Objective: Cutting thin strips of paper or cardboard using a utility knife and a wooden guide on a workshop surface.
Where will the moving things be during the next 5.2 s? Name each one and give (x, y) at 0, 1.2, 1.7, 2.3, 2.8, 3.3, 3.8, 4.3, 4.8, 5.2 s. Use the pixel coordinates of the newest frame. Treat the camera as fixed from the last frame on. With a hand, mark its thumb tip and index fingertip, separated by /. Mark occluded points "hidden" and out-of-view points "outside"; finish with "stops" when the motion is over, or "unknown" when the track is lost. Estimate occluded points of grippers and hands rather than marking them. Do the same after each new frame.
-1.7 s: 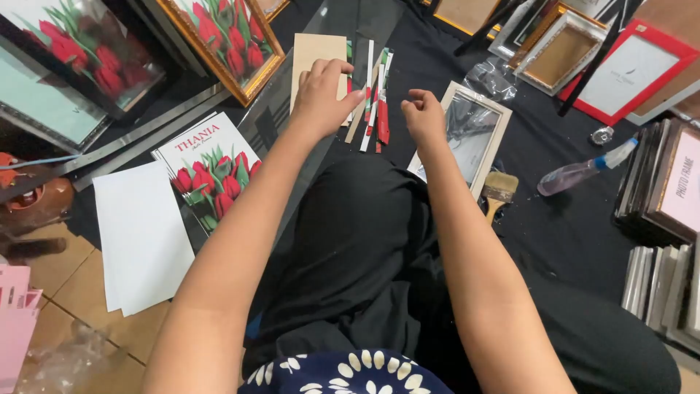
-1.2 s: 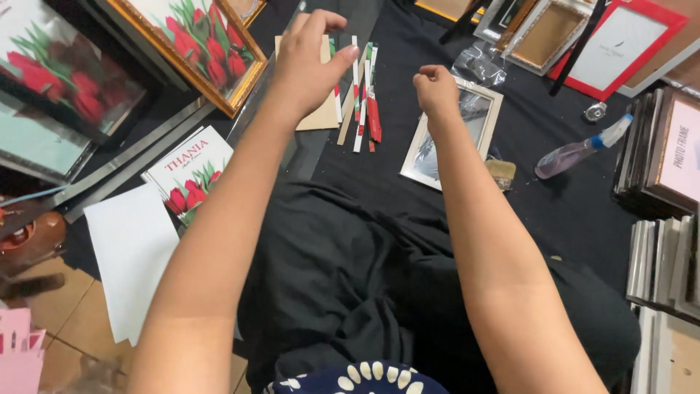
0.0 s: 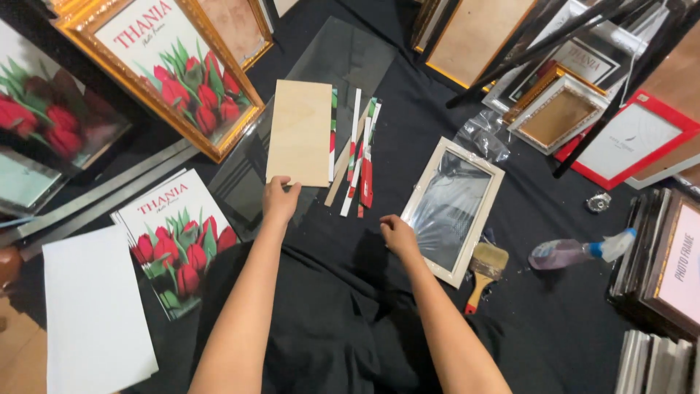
left hand: (297, 183)/(287, 179) (243, 144)/(233, 144) (243, 141)/(235, 139) (249, 142)/(238, 141) (256, 150)/(242, 149) (256, 151)/(241, 152) (255, 154)/(242, 152) (256, 158)/(240, 155) (266, 171)/(262, 156) (297, 179)/(279, 158)
right hand: (382, 224)/(381, 219) (343, 129)/(343, 121) (274, 113)/(267, 106) (268, 117)/(270, 109) (279, 115)/(282, 98) (362, 191)/(371, 168) (362, 194)/(371, 173) (360, 191)/(365, 171) (336, 186)/(340, 180) (334, 182)/(339, 178)

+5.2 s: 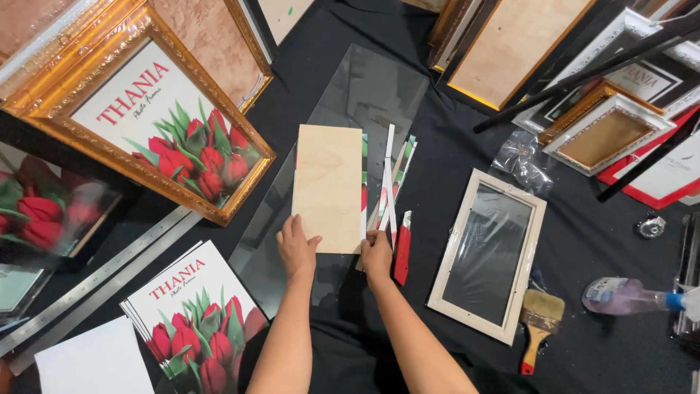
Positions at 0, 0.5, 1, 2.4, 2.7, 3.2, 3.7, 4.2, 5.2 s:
left hand: (320, 239)/(298, 218) (323, 241)/(292, 222) (320, 242)/(289, 224) (325, 242)/(297, 220) (351, 262)/(353, 228) (347, 260)/(355, 232) (346, 260)/(355, 232) (346, 263)/(353, 235) (318, 237)/(286, 211)
right hand: (364, 242)/(368, 234) (359, 247)/(360, 241) (358, 249)/(360, 243) (358, 249)/(361, 243) (357, 248)/(361, 243) (357, 246)/(354, 225) stops

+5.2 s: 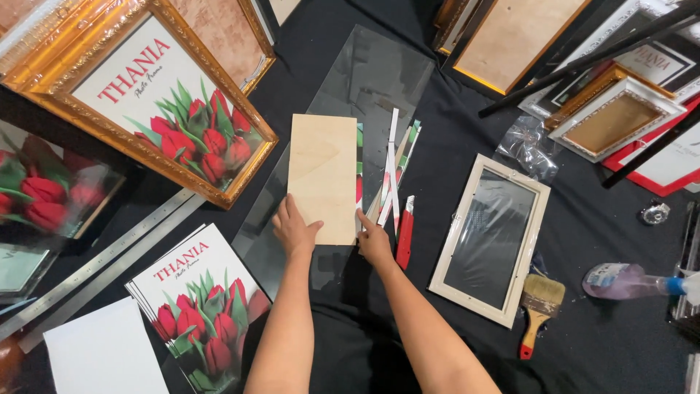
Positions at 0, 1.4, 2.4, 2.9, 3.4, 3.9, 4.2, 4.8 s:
red utility knife: (406, 235) (406, 235) (406, 235) (406, 235) (415, 221) (361, 141) (354, 139) (356, 217)
tulip-printed paper sheets: (360, 182) (357, 175) (370, 176) (368, 183) (343, 173) stops
left hand: (321, 223)/(289, 196) (319, 188)/(283, 184) (324, 189)/(331, 169) (328, 223)/(329, 176) (326, 217)/(330, 175) (320, 209)/(330, 171) stops
right hand: (361, 234)/(358, 210) (362, 236)/(360, 210) (362, 235)/(360, 209) (360, 241)/(357, 217) (409, 229)/(417, 220) (356, 151)/(364, 142) (351, 150)/(359, 138) (354, 234)/(361, 214)

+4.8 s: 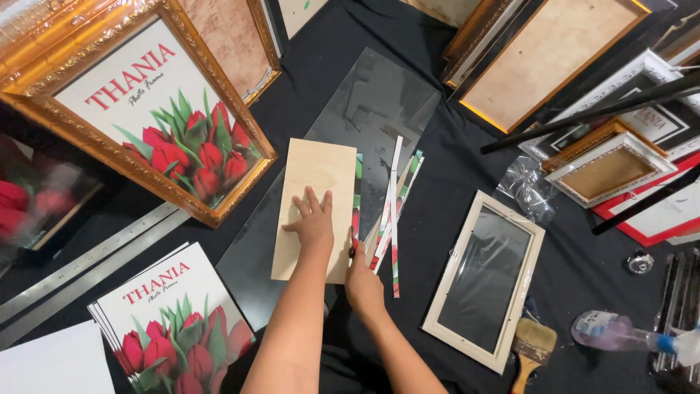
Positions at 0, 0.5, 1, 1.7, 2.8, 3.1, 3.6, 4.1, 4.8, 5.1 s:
red utility knife: (354, 247) (359, 166) (353, 233) (356, 185) (352, 230) (368, 192) (357, 195) (365, 170) (380, 219) (373, 175)
right hand: (353, 267)/(360, 245) (357, 176)/(363, 157) (353, 260)/(359, 234) (356, 199)/(361, 179) (353, 254)/(357, 229) (364, 208)/(370, 188) (356, 212)/(360, 190) (364, 182)/(369, 165) (370, 234)/(381, 210) (357, 190)/(378, 164)

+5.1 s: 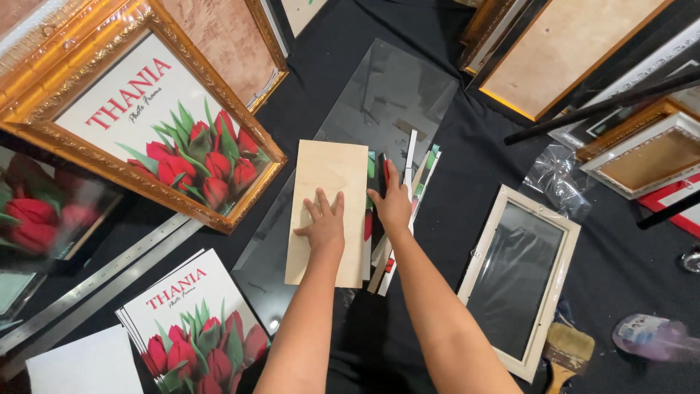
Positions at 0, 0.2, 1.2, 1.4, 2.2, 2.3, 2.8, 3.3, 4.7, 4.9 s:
red utility knife: (386, 173) (389, 175) (362, 228) (369, 229) (363, 231) (367, 228) (367, 172) (376, 186) (392, 169) (387, 170)
right hand: (369, 190)/(391, 161) (373, 189)/(392, 161) (362, 248)/(364, 219) (370, 246)/(374, 219) (363, 252)/(366, 223) (364, 239)/(368, 216) (369, 183)/(371, 163) (373, 202)/(377, 180) (378, 184)/(398, 158) (374, 187)/(393, 157)

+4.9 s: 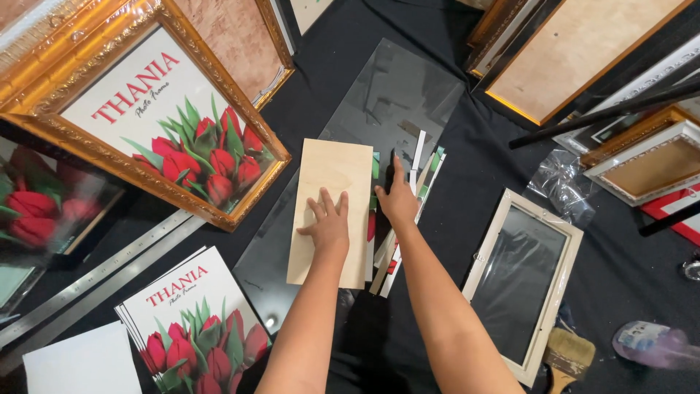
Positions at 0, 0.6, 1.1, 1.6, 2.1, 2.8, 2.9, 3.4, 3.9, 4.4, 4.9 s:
red utility knife: (392, 171) (370, 187) (382, 179) (371, 203) (373, 167) (373, 164) (371, 173) (379, 192) (369, 197) (399, 179) (389, 171)
right hand: (378, 187)/(398, 158) (369, 202)/(371, 175) (379, 195)/(384, 172) (370, 217)/(372, 193) (374, 179)/(376, 156) (374, 175)/(376, 154) (373, 184)/(374, 164) (376, 209)/(380, 182) (366, 211)/(368, 184) (383, 194)/(403, 168) (375, 189)/(394, 160)

